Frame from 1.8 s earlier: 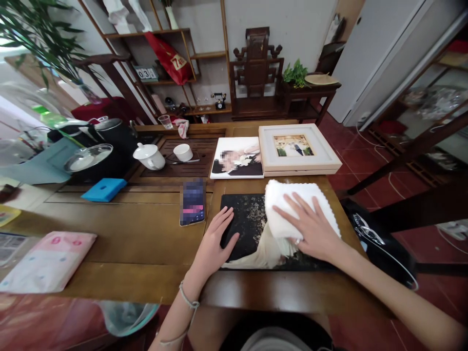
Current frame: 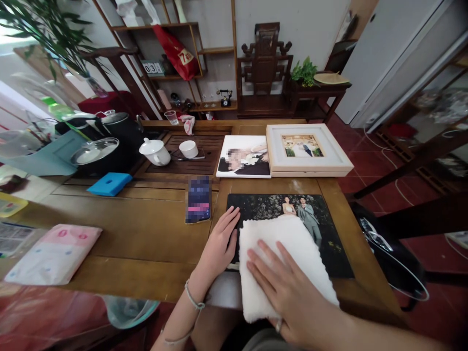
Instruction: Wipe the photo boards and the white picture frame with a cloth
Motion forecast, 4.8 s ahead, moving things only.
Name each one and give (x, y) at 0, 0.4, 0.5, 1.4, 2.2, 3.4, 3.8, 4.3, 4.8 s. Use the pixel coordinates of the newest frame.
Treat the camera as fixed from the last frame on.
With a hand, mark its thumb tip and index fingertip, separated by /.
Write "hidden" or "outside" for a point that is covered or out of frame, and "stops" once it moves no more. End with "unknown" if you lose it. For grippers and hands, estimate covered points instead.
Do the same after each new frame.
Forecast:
white cleaning cloth: (284, 265) (273, 219) (266, 230) (257, 199) (288, 219) (326, 233) (309, 221) (278, 237) (291, 203)
left hand: (235, 230)/(245, 212) (232, 228)/(239, 208) (230, 226)/(238, 208) (239, 232)/(247, 220) (238, 232)/(247, 219) (236, 228)/(244, 218) (236, 229)/(244, 218) (235, 229)/(243, 227) (236, 229)/(243, 220)
right hand: (263, 311)/(247, 262) (251, 243)/(244, 214) (244, 261)/(236, 226) (244, 216)/(235, 200) (279, 243)/(261, 218) (321, 260)/(295, 233) (304, 243)/(282, 221) (272, 275)/(247, 242) (277, 220)/(264, 199)

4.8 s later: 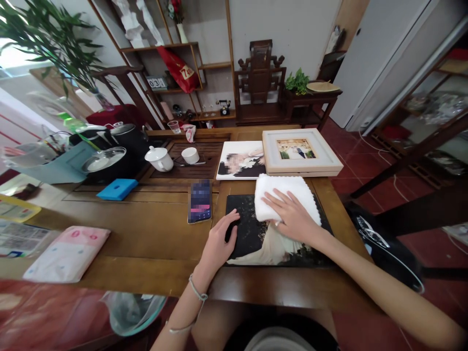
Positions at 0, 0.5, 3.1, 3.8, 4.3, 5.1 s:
white cleaning cloth: (286, 201) (270, 249) (353, 254) (339, 239) (335, 238) (332, 233)
dark wedding photo board with white back and stand: (282, 228) (282, 230) (264, 227) (265, 227) (272, 223) (274, 223)
left hand: (235, 226)/(242, 218) (222, 219)/(224, 215) (228, 212)/(225, 210) (235, 209)/(231, 209) (245, 227)/(227, 209) (242, 230)/(230, 215)
right hand: (274, 217)/(261, 199) (280, 287)/(243, 259) (363, 229)/(348, 228) (355, 229)/(338, 226) (351, 231)/(339, 226) (346, 227)/(335, 221)

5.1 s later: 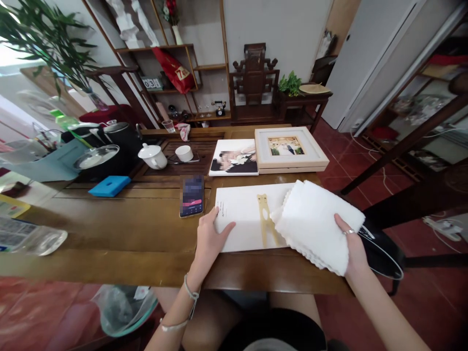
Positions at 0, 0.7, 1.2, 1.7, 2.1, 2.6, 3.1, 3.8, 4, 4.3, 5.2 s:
white cleaning cloth: (318, 224) (382, 191) (303, 199) (310, 229) (300, 202) (299, 198) (309, 224) (295, 221) (284, 196) (277, 238) (260, 232)
left hand: (233, 223)/(221, 210) (237, 229)/(236, 210) (237, 229)/(236, 206) (237, 226)/(237, 202) (239, 224)/(237, 202) (238, 225)/(237, 202) (233, 219)/(237, 203) (232, 220)/(237, 204) (232, 220)/(237, 203) (228, 216)/(236, 203) (226, 217)/(234, 202)
right hand: (330, 217)/(321, 213) (347, 227)/(343, 204) (305, 219)/(286, 196) (315, 256)/(283, 224) (296, 226)/(274, 201) (295, 219)/(273, 194) (310, 248)/(278, 218) (293, 246)/(267, 214) (273, 213)/(260, 190) (263, 270)/(244, 232) (244, 259)/(232, 229)

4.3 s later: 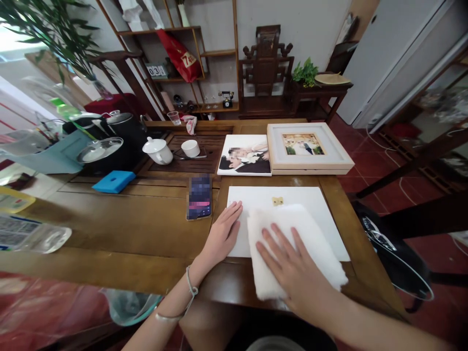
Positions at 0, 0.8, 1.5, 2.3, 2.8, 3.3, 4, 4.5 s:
white cleaning cloth: (292, 250) (274, 242) (267, 195) (274, 229) (280, 202) (294, 213) (319, 234) (321, 200)
right hand: (277, 283)/(257, 241) (256, 271)/(243, 236) (262, 215)/(247, 197) (256, 254)/(247, 224) (277, 227)/(257, 202) unknown

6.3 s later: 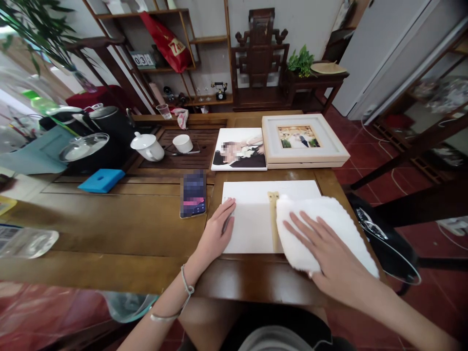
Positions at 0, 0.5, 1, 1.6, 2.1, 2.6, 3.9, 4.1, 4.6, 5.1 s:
white cleaning cloth: (324, 235) (289, 192) (303, 192) (273, 202) (248, 189) (268, 235) (271, 201) (285, 245) (276, 211) (371, 198)
right hand: (315, 260)/(286, 221) (274, 209)/(261, 188) (293, 204)/(281, 184) (261, 225)/(249, 199) (238, 205)/(231, 189) (247, 272)/(236, 231) (260, 228)/(245, 201) (291, 278)/(250, 250) (273, 242)/(249, 215) (360, 199)/(340, 174)

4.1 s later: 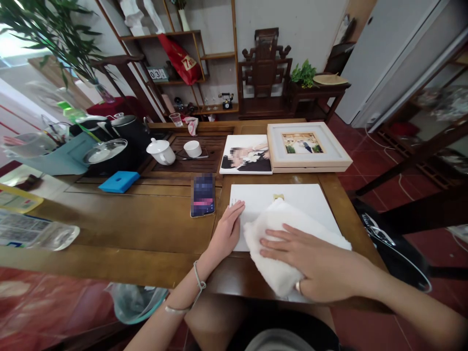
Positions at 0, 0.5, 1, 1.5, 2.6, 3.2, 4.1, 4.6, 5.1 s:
white cleaning cloth: (291, 244) (281, 212) (372, 198) (322, 227) (324, 210) (342, 247) (322, 216) (321, 235) (305, 195)
right hand: (296, 274)/(257, 248) (279, 241)/(255, 216) (361, 199)/(342, 176) (333, 260)/(291, 227) (325, 236)/(295, 207) (355, 277)/(303, 240) (323, 241)/(293, 211) (306, 252)/(286, 217) (285, 208)/(276, 188)

